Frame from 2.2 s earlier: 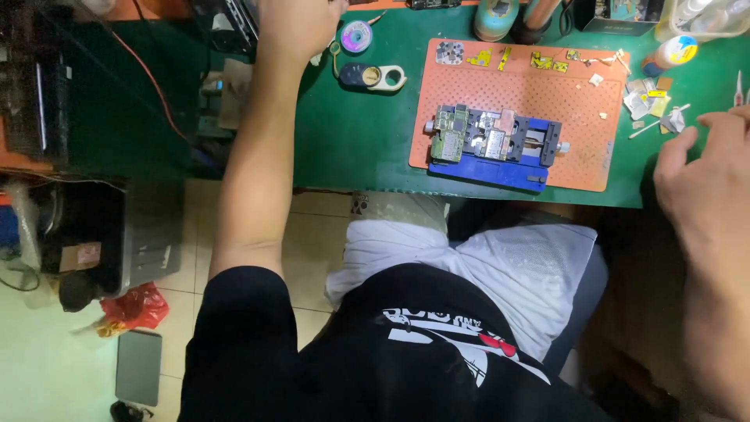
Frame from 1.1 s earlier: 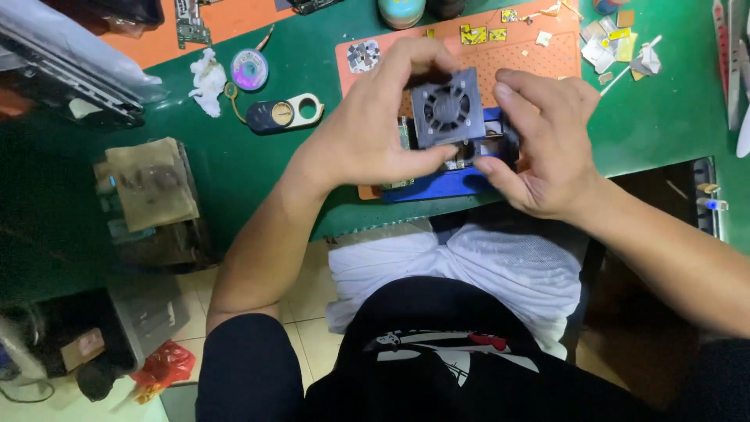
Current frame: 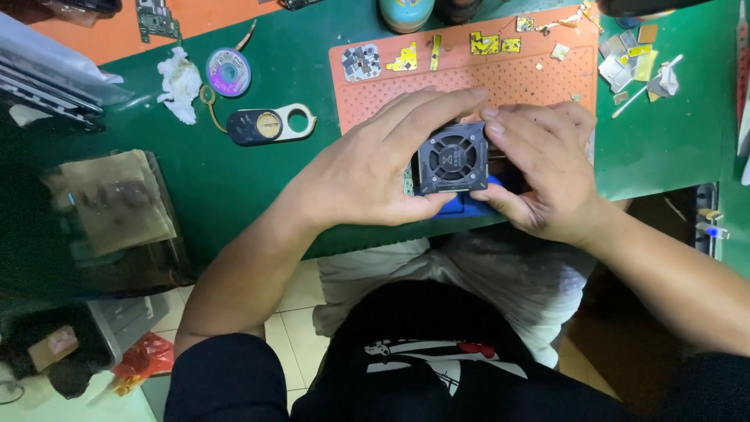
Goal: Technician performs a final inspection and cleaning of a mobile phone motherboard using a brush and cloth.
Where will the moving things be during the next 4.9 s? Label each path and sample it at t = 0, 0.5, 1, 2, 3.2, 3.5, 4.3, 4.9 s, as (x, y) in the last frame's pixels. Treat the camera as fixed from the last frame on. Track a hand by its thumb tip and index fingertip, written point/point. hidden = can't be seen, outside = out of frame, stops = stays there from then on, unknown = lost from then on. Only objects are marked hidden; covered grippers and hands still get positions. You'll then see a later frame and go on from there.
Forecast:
left hand: (455, 193)/(472, 108) (464, 184)/(479, 128) (467, 186)/(485, 127) (469, 190)/(487, 131) (438, 188)/(482, 114) (438, 201)/(481, 110) (452, 187)/(483, 109) (442, 194)/(476, 100)

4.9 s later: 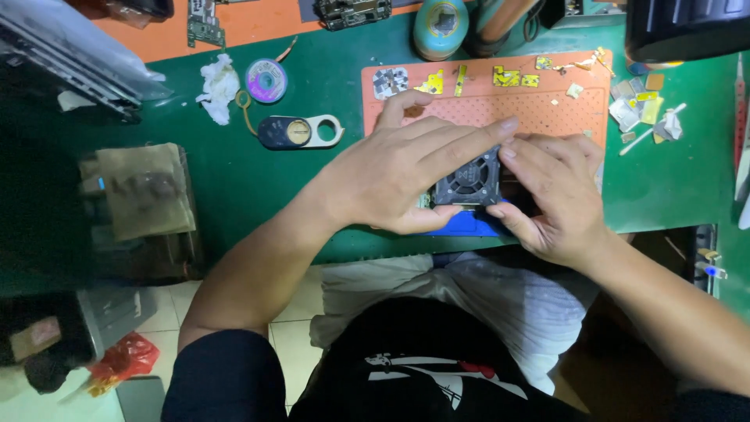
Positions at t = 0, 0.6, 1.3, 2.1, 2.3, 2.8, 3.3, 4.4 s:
left hand: (459, 210)/(503, 124) (460, 214)/(502, 140) (465, 211)/(508, 139) stops

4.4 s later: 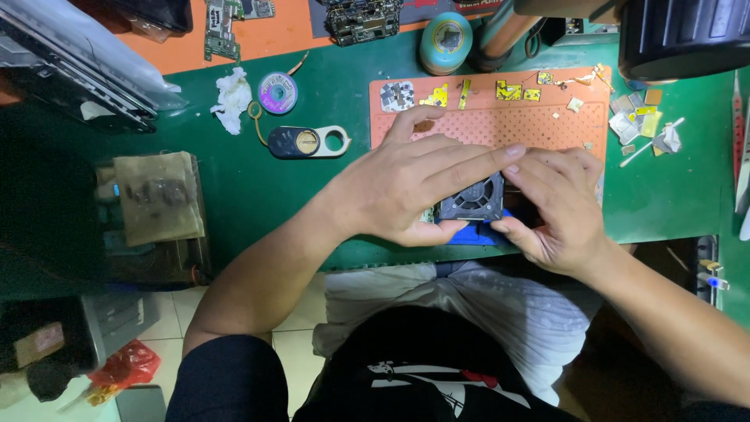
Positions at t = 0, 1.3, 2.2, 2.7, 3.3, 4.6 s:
left hand: (471, 218)/(510, 154) (472, 218)/(509, 154) (471, 217)/(510, 156) (471, 217)/(510, 156) (470, 219)/(510, 156) (454, 223)/(507, 160)

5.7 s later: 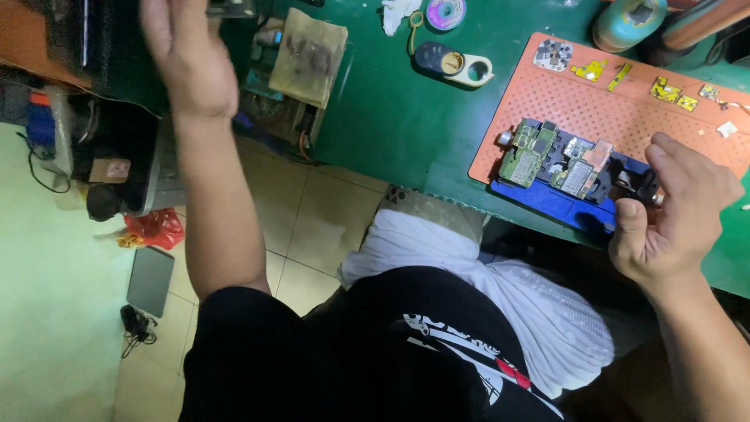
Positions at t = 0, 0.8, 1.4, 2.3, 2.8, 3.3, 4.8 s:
blue PCB holder with clamped phone boards: (571, 176) (571, 176) (571, 176) (584, 155) (573, 158) (577, 158) (602, 155)
navy and cream folding magnifier loupe: (452, 63) (452, 63) (452, 63) (452, 63) (458, 62) (463, 61) (579, 146)
left hand: (172, 3)/outside (256, 18)/(217, 40) (613, 103)/(634, 58) (588, 61)/(581, 56) (558, 41)/(558, 61) (475, 83)/(488, 28) (585, 135)/(599, 123)
right hand: (630, 206)/(651, 153) (650, 203)/(658, 156) (611, 187)/(654, 138) (570, 215)/(619, 191) (563, 217)/(623, 206) (555, 221)/(624, 188) (568, 209)/(624, 204)

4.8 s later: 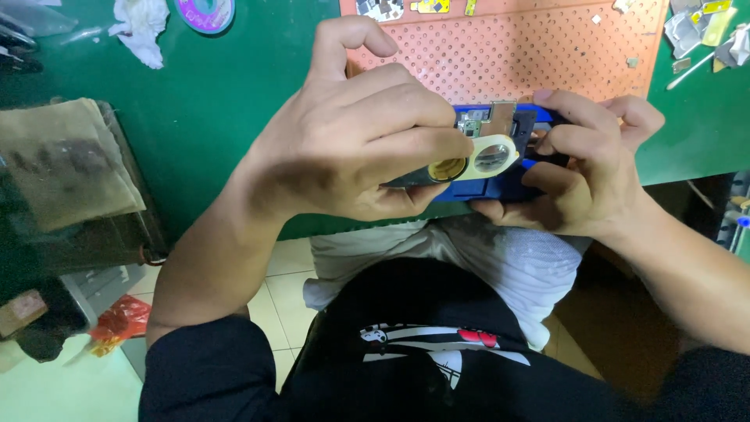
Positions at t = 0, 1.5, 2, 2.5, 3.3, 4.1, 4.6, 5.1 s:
blue PCB holder with clamped phone boards: (486, 147) (465, 148) (462, 149) (455, 153) (440, 157) (441, 158) (442, 155) (449, 150)
navy and cream folding magnifier loupe: (451, 165) (347, 36) (231, 133) (207, 112) stops
purple and white toothbrush: hidden hidden hidden outside outside (711, 168) (624, 211) (625, 202)
left hand: (451, 151)/(459, 137) (375, 83)/(347, 47) (242, 179)/(206, 155) (368, 239)/(352, 210) (475, 243)/(407, 229) (439, 253)/(374, 149) (437, 250)/(381, 210) (437, 259)/(380, 209)
right hand: (482, 199)/(538, 173) (477, 207)/(533, 165) (502, 219)/(541, 181) (460, 237)/(517, 234) outside unknown

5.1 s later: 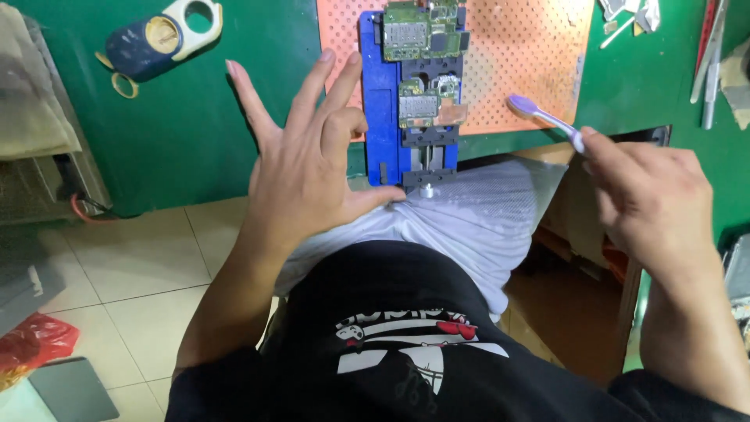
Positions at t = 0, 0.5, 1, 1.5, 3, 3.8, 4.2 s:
purple and white toothbrush: (574, 134) (522, 90) (536, 83) (527, 79) (520, 82) (544, 75) (544, 78)
left hand: (410, 195)/(356, 132) (411, 168)/(374, 78) (413, 161)/(378, 82) (421, 179)/(377, 85) (414, 170)/(376, 87) stops
right hand: (603, 165)/(594, 136) (583, 107)/(538, 87) (585, 98)/(545, 81) (564, 84)/(542, 76) (565, 87)/(536, 76) (578, 83)/(553, 68) (578, 83)/(552, 70)

